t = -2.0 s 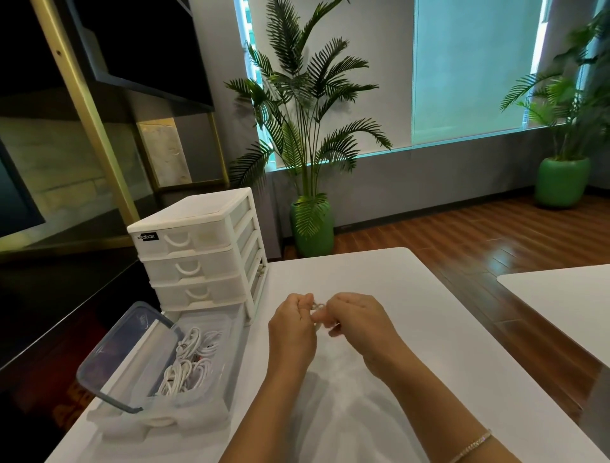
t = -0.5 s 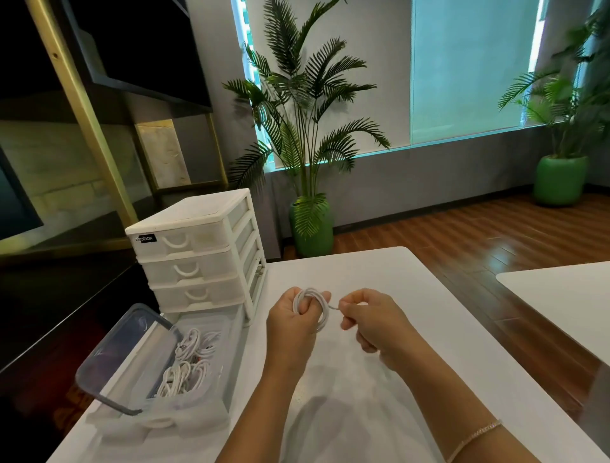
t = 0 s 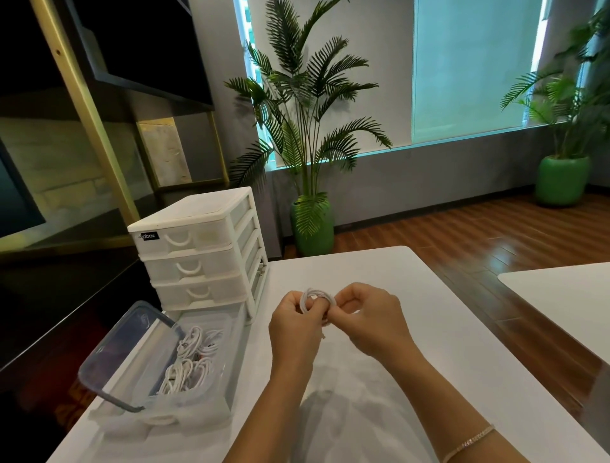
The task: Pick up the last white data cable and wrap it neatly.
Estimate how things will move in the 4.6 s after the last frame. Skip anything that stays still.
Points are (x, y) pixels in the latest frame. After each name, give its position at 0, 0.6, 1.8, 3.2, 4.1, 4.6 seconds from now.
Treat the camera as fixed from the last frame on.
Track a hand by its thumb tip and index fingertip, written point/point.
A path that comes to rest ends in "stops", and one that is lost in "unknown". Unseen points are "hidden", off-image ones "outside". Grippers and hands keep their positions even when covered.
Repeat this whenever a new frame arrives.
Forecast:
coiled white data cable: (315, 302) (330, 300) (337, 318) (329, 314) (333, 314) (318, 317)
left hand: (321, 293)/(321, 303) (326, 291)/(331, 281) (351, 313)/(344, 307) (333, 312)/(333, 297) (339, 311)/(336, 301) (319, 307)/(318, 310)
right hand: (323, 301)/(331, 301) (333, 295)/(330, 289) (340, 290)/(344, 298) (332, 304)/(337, 312) (344, 304)/(335, 315) (333, 306)/(330, 324)

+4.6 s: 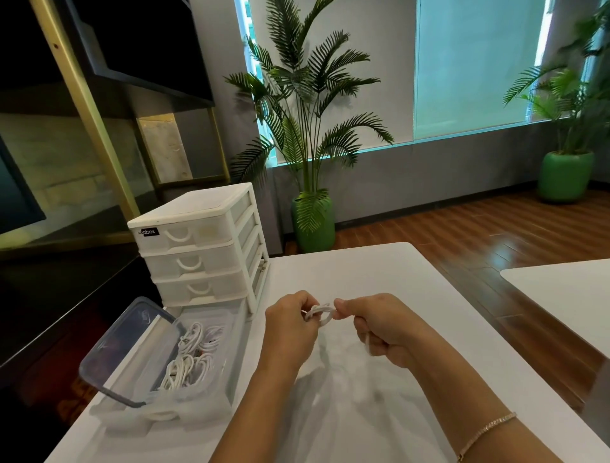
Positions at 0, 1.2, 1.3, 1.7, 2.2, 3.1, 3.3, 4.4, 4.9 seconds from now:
coiled white data cable: (320, 313) (336, 319) (335, 321) (341, 316) (336, 315) (326, 305) (327, 305) (339, 306) (338, 306)
left hand: (321, 303)/(320, 306) (345, 315)/(351, 307) (340, 309)/(351, 307) (348, 311)/(343, 293) (339, 303)/(335, 295) (334, 299)/(332, 291) (335, 309)/(330, 292) (339, 305)/(340, 297) (336, 301)/(334, 294)
right hand: (335, 302)/(332, 320) (346, 288)/(345, 300) (345, 290)/(344, 300) (346, 295)/(343, 308) (345, 313)/(337, 318) (335, 298)/(333, 293) (339, 303)/(338, 318) (359, 290)/(350, 290) (353, 300)/(340, 293)

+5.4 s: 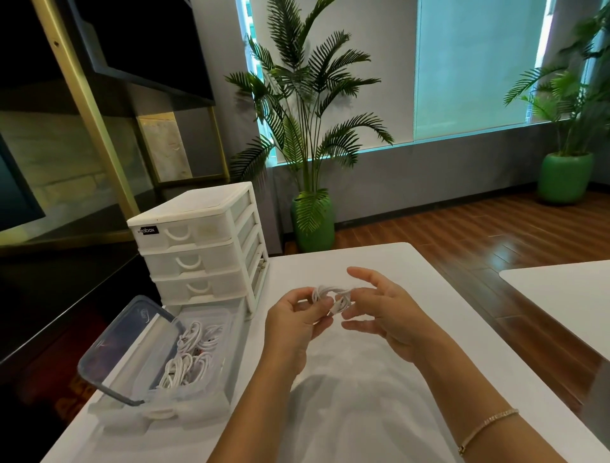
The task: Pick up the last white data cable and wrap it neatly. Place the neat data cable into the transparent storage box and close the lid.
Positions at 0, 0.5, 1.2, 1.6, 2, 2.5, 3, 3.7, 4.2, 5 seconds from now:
coiled white data cable: (332, 300) (328, 296) (313, 295) (225, 300) (188, 323) (199, 339) (194, 336) (192, 336) hidden hidden
clear box lid with gray rim: (130, 349) (130, 349) (130, 349) (130, 349) (130, 349) (130, 349) (130, 349) (130, 349) (139, 345) (198, 333)
left hand: (329, 295)/(321, 286) (325, 288)/(323, 288) (307, 282)/(305, 285) (197, 286)/(193, 280) (171, 325)/(183, 312) (176, 335)/(195, 327) (178, 337)/(194, 325) (181, 327)/(189, 318) (112, 331)/(106, 316) (217, 333)/(211, 310)
right hand: (340, 300)/(341, 273) (326, 319)/(332, 284) (314, 294)/(311, 289) (221, 306)/(231, 301) (182, 325)/(190, 319) (196, 336)/(207, 329) (208, 337)/(218, 342) (200, 340)/(213, 339) (192, 306)/(197, 307) (219, 333)/(215, 339)

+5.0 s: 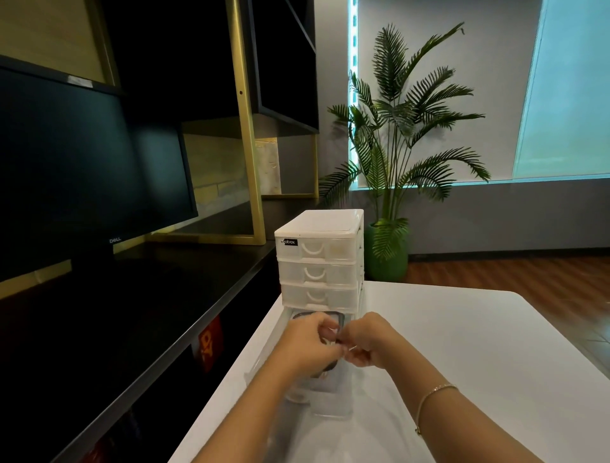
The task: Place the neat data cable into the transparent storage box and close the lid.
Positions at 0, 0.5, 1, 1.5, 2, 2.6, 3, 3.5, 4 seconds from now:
clear box lid with gray rim: (317, 336) (310, 344) (309, 342) stops
left hand: (346, 341)/(338, 319) (303, 335)/(291, 338) (299, 331)/(281, 335) (279, 329)/(277, 330) (278, 330)/(275, 328) (271, 333)/(277, 330) (267, 348)/(273, 337) (265, 356)/(270, 352) unknown
right hand: (340, 341)/(341, 345) (329, 340)/(340, 341) (325, 345)/(335, 344) (327, 344)/(331, 346) (328, 344)/(333, 350) (328, 350)/(332, 356) (328, 358)/(328, 366) (328, 355)/(328, 356) (327, 357)/(331, 358)

